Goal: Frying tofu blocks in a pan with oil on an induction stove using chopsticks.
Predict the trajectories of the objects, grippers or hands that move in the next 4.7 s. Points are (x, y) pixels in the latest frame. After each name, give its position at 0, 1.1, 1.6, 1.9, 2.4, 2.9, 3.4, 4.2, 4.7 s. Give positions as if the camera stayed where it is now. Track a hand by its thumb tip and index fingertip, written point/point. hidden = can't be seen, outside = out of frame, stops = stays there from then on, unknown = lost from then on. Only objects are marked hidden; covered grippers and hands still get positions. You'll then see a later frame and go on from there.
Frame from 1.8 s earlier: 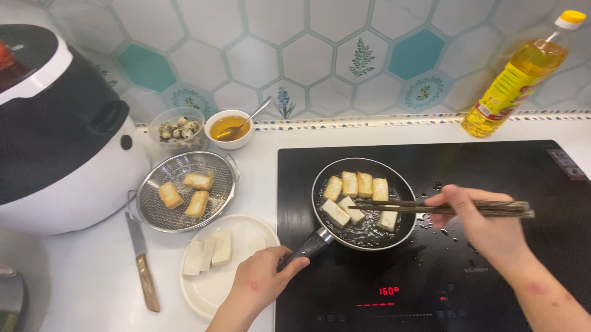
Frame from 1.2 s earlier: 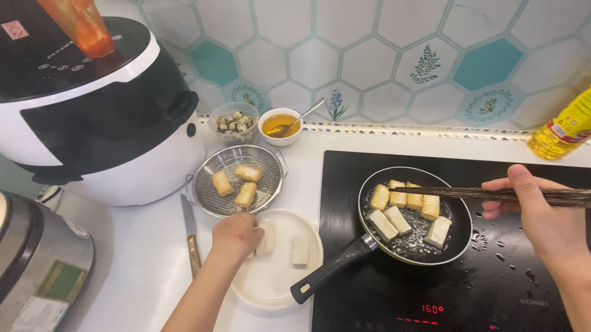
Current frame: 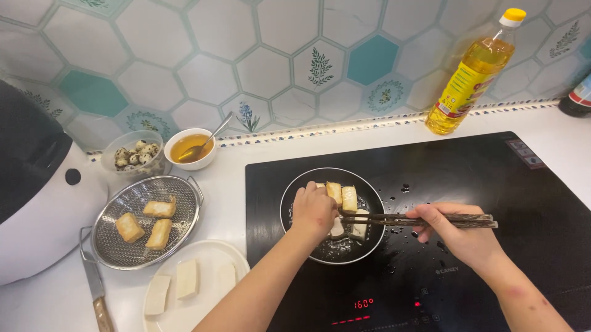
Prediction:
pair of dark wooden chopsticks: (417, 219) (423, 214) (392, 230) (407, 224) (411, 229) (386, 237) (397, 225) (419, 227) (408, 254)
white tofu block: (187, 279) (187, 279) hidden hidden hidden hidden hidden (339, 248) (337, 253)
left hand: (335, 214)/(333, 209) (276, 281)/(267, 269) (241, 266)/(237, 260) (205, 265)/(194, 252) (194, 278)/(190, 261) (206, 278)/(197, 262) (189, 278)/(184, 257) (331, 243)/(337, 232) (274, 241)/(271, 237)
right hand: (423, 211)/(412, 215) (419, 203)/(414, 207) (389, 226)/(384, 223) (401, 219)/(397, 218) (402, 220)/(403, 226) (379, 222)/(377, 231) (396, 209)/(389, 217) (424, 212)/(416, 218) (410, 257)/(398, 248)

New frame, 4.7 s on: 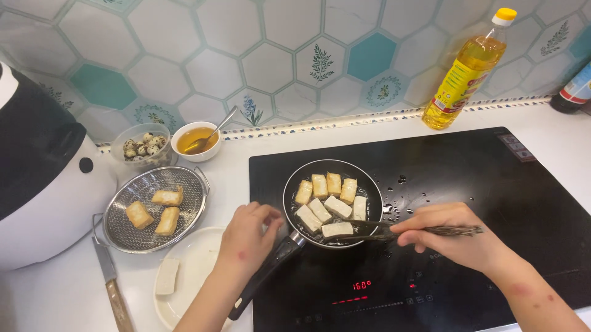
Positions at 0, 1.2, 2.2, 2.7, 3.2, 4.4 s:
pair of dark wooden chopsticks: (406, 231) (388, 214) (410, 220) (381, 187) (379, 186) (414, 198)
left hand: (280, 221)/(278, 217) (278, 265)/(270, 251) (283, 266)/(275, 250) stops
right hand: (408, 235)/(397, 226) (386, 208)/(376, 208) (413, 211)/(402, 209) (382, 180)/(375, 179) (378, 170)/(370, 175) (411, 187)/(405, 191)

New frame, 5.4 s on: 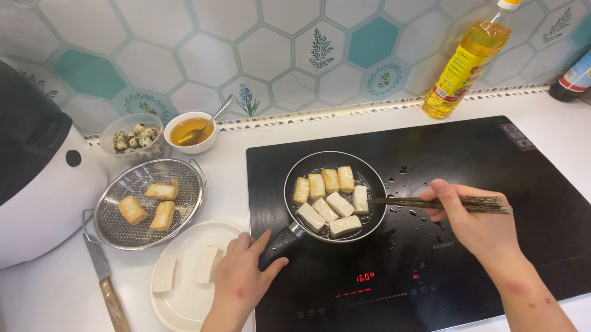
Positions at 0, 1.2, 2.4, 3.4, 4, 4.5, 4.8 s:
pair of dark wooden chopsticks: (440, 204) (418, 213) (410, 229) (418, 230) (396, 229) (351, 220) (343, 232)
left hand: (284, 262)/(269, 236) (275, 261)/(259, 243) (277, 259)/(267, 249) stops
right hand: (433, 184)/(424, 195) (422, 207)/(414, 205) (400, 232)/(399, 221) (408, 231)/(408, 222) (392, 236)/(389, 222) (346, 228)/(341, 217) (332, 256)/(333, 230)

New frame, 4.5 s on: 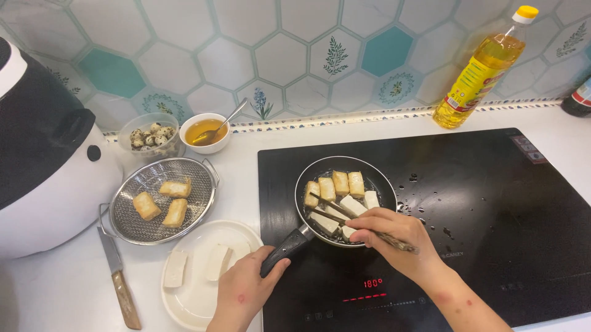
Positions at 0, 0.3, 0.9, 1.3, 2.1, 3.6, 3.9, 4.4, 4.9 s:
pair of dark wooden chopsticks: (362, 225) (354, 236) (392, 194) (379, 181) (390, 195) (375, 224) (370, 225) (373, 220) (386, 203)
right hand: (357, 232)/(351, 222) (343, 259)/(344, 233) (399, 179)/(384, 187) (382, 168)/(372, 174) (386, 194)/(381, 192) (365, 229)/(362, 214) (356, 229)/(356, 215) (364, 222)/(364, 209) (382, 203)/(377, 199)

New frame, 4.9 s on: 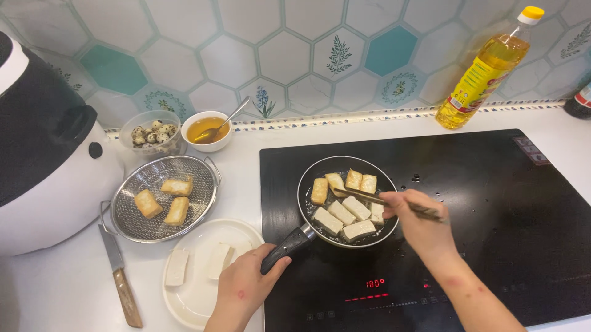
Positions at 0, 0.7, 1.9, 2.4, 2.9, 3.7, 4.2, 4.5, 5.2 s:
pair of dark wooden chopsticks: (388, 203) (384, 214) (400, 207) (393, 204) (399, 210) (413, 200) (418, 200) (417, 200) (418, 216)
right hand: (383, 203)/(379, 198) (373, 213)/(371, 202) (410, 191)/(397, 197) (390, 201)/(384, 197) (393, 209)/(390, 199) (417, 190)/(406, 194) (426, 185)/(411, 192) (414, 194)/(408, 192) (414, 216)/(411, 209)

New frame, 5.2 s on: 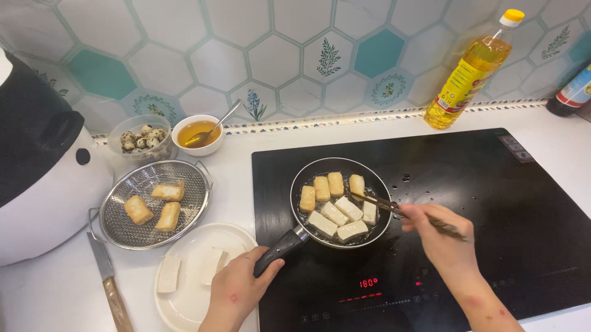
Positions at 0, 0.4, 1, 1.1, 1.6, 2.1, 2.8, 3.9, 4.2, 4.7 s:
pair of dark wooden chopsticks: (408, 215) (429, 211) (429, 204) (434, 205) (415, 205) (403, 213) (375, 238) (396, 240) (405, 240) (384, 244)
right hand: (404, 215)/(401, 208) (448, 197)/(429, 204) (455, 188)/(430, 199) (456, 187)/(432, 197) (417, 196)/(411, 197) (397, 219)/(394, 207) (375, 244)/(369, 234) (390, 242)/(386, 234) (397, 242)/(392, 233) (378, 249)/(373, 236)

